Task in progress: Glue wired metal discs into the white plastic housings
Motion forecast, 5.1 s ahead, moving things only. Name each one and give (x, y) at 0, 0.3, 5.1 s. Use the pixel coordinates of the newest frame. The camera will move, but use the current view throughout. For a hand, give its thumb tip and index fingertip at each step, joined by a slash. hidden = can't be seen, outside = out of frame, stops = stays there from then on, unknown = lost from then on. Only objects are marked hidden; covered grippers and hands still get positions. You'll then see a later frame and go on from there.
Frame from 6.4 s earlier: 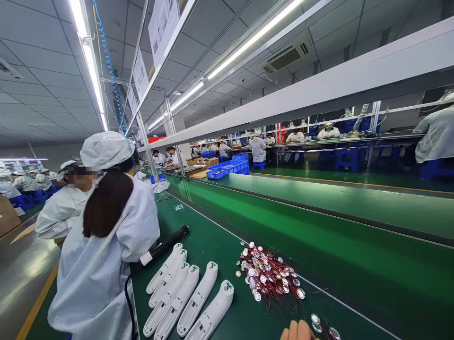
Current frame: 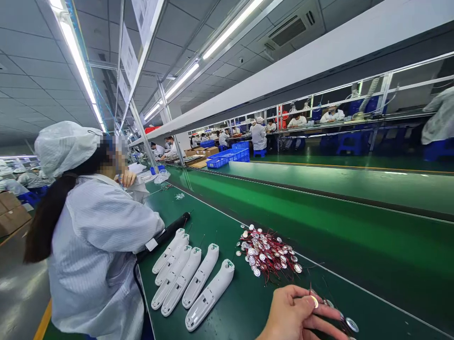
small bunch of wired metal discs: (314, 303) (353, 339) (342, 328)
left hand: (318, 292)/(315, 297) (358, 327)/(353, 334) (334, 339)/(341, 322)

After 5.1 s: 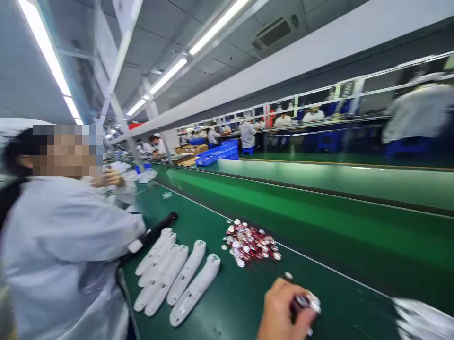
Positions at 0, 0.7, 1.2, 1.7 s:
small bunch of wired metal discs: (310, 303) (304, 317) (308, 319) (278, 330)
left hand: (304, 313)/(310, 298) (299, 294)/(295, 291) (307, 303)/(300, 296) outside

